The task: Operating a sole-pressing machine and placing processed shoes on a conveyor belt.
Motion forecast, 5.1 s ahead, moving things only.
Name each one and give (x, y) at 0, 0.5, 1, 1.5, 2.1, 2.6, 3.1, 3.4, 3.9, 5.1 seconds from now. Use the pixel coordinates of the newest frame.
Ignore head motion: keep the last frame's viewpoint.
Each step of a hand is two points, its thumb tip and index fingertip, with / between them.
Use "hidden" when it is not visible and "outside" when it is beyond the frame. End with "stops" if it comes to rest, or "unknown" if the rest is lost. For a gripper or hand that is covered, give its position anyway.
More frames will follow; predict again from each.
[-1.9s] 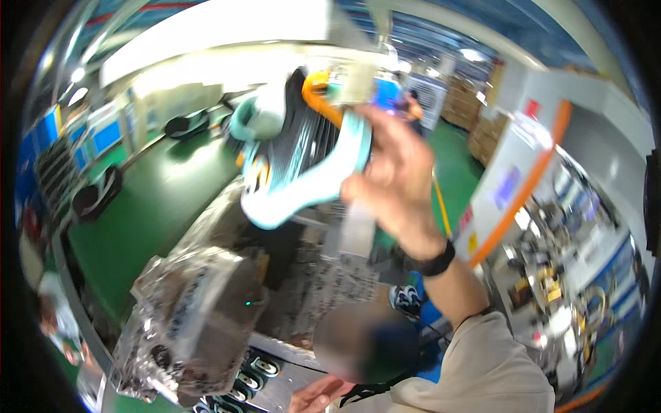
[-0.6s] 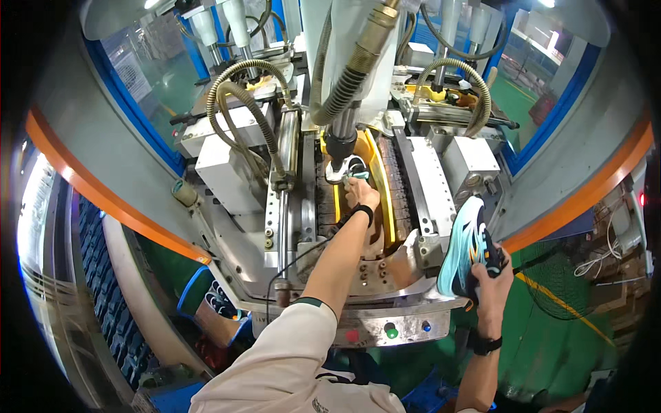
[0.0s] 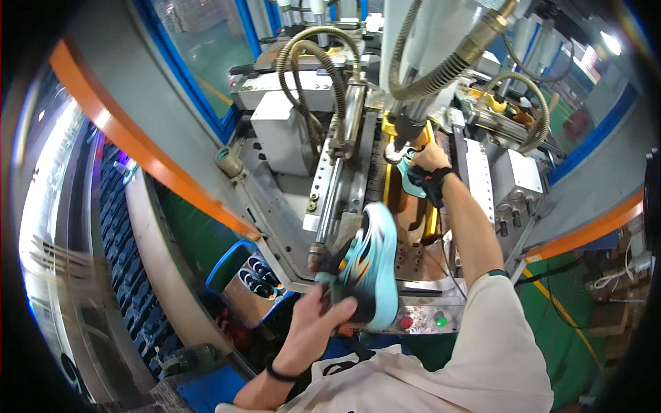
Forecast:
black and turquoise sneaker: (415, 172) (389, 195) hidden hidden hidden hidden hidden hidden hidden hidden
black and turquoise sneaker: (362, 271) (304, 366) outside outside hidden hidden hidden hidden hidden hidden
black and turquoise sneaker: hidden hidden hidden hidden hidden hidden (281, 400) (468, 294) (524, 266) (407, 185)
black and turquoise sneaker: hidden hidden hidden hidden hidden hidden hidden (509, 218) (425, 170) (283, 396)
left hand: (351, 304)/(348, 288) (309, 384)/(301, 375) outside outside outside outside (271, 398)/(278, 379) (457, 306)/(443, 272) (433, 182)/(411, 171) (305, 392)/(301, 381)
right hand: (415, 158)/(426, 155) (354, 280)/(351, 276) (303, 283)/(299, 278) unknown

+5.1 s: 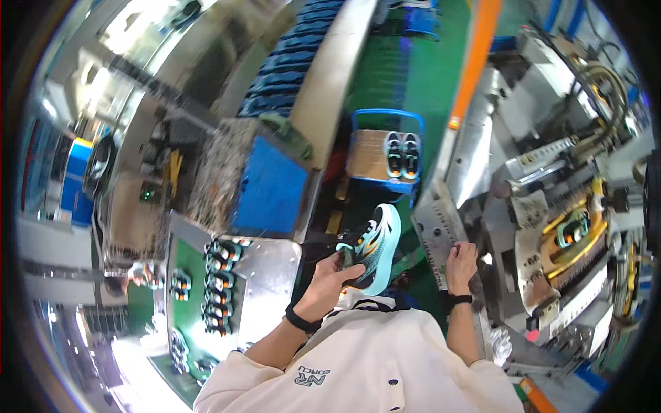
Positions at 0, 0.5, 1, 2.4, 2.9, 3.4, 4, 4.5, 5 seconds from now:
black and turquoise sneaker: (370, 250) (234, 292) hidden hidden hidden hidden hidden hidden hidden
left hand: (360, 266)/(363, 254) (257, 293)/(260, 291) (216, 288)/(215, 289) outside outside outside outside/(400, 409) (398, 408)/(406, 402) (426, 384)/(436, 378)
right hand: (458, 249)/(461, 244) (450, 229)/(455, 220) (350, 176)/(352, 184) (603, 177)/(602, 151) (598, 169)/(594, 138) unknown

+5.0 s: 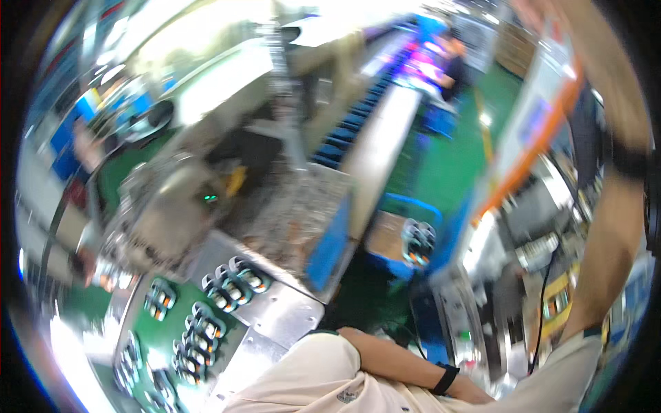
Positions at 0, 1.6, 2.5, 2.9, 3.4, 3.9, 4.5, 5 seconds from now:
black and turquoise sneaker: hidden (301, 117) (550, 377) (564, 326) (550, 301) (559, 299) hidden hidden
black and turquoise sneaker: (556, 304) (556, 304) (550, 297) (544, 311) (479, 268) (406, 325) (222, 322) (176, 286)
left hand: (472, 412)/(476, 408) (177, 116)/(182, 85) (551, 309)/(551, 290) (550, 306)/(548, 305) (479, 278)/(477, 263) (407, 332)/(397, 327) (220, 320)/(218, 319) (172, 286)/(168, 292)
right hand: (580, 58)/(543, 37) (361, 203)/(404, 136) (553, 383)/(559, 384) (575, 322)/(576, 330) (559, 293)/(570, 295) (463, 321)/(462, 317) (405, 164)/(405, 158) (132, 125)/(112, 122)

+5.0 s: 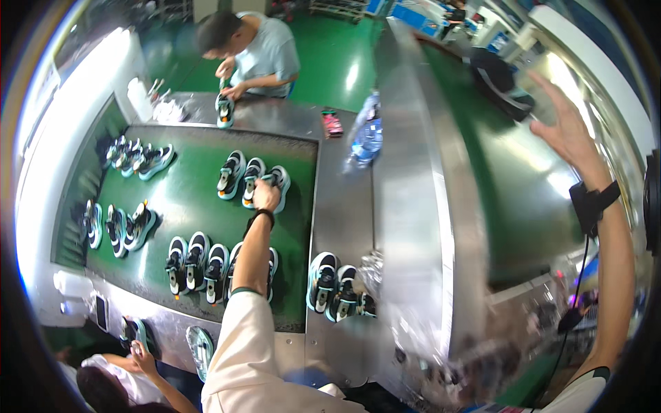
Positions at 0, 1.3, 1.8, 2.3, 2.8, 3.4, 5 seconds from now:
black and turquoise sneaker: (500, 85) outside hidden hidden outside outside hidden
black and turquoise sneaker: hidden hidden hidden outside hidden outside (264, 284)
left hand: (274, 188)/(262, 183) outside unknown
right hand: (541, 123)/(534, 72) outside unknown

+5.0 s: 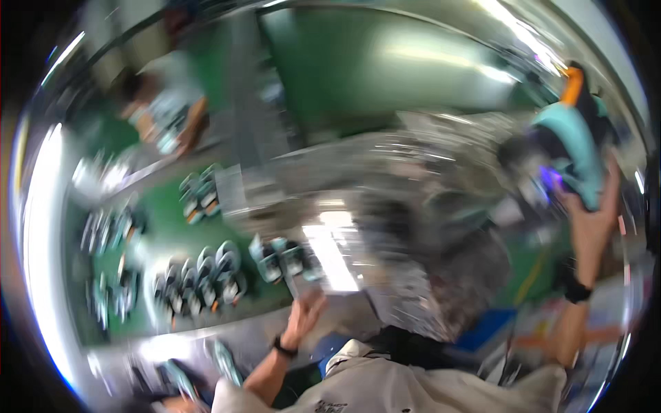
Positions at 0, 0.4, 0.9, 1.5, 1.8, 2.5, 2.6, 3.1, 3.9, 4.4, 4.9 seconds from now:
black and turquoise sneaker: hidden hidden outside outside outside outside outside outside (233, 259) (246, 266) outside
black and turquoise sneaker: (566, 139) (503, 380) outside outside outside outside outside outside hidden hidden hidden
left hand: (329, 289)/(325, 281) (498, 352)/(501, 378) outside outside outside outside outside (417, 412)/(413, 406) (243, 272)/(226, 263) (260, 283)/(238, 273) outside
right hand: (586, 194)/(612, 159) (513, 385)/(538, 374) outside outside outside outside outside (435, 409)/(437, 407) (467, 371)/(471, 365) (444, 366)/(446, 360) (420, 380)/(414, 366)

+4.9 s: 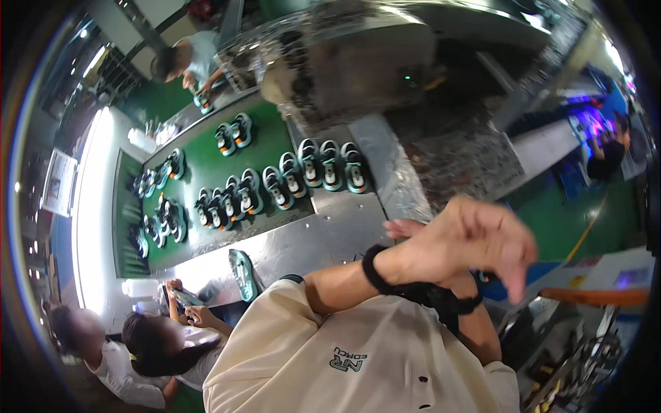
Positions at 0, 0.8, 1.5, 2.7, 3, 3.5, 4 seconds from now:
black and turquoise sneaker: hidden hidden hidden (512, 408) (509, 395) (523, 383) (501, 320)
black and turquoise sneaker: hidden outside outside outside outside (505, 408) (524, 401)
left hand: (512, 255)/(528, 256) (510, 129)/(525, 111) outside (516, 407)/(515, 397) (505, 398)/(513, 390) (520, 381)/(524, 371) (484, 322)/(496, 305)
right hand: (421, 259)/(415, 247) (389, 303)/(384, 263) (449, 186)/(463, 165) outside outside outside (519, 396)/(523, 402)

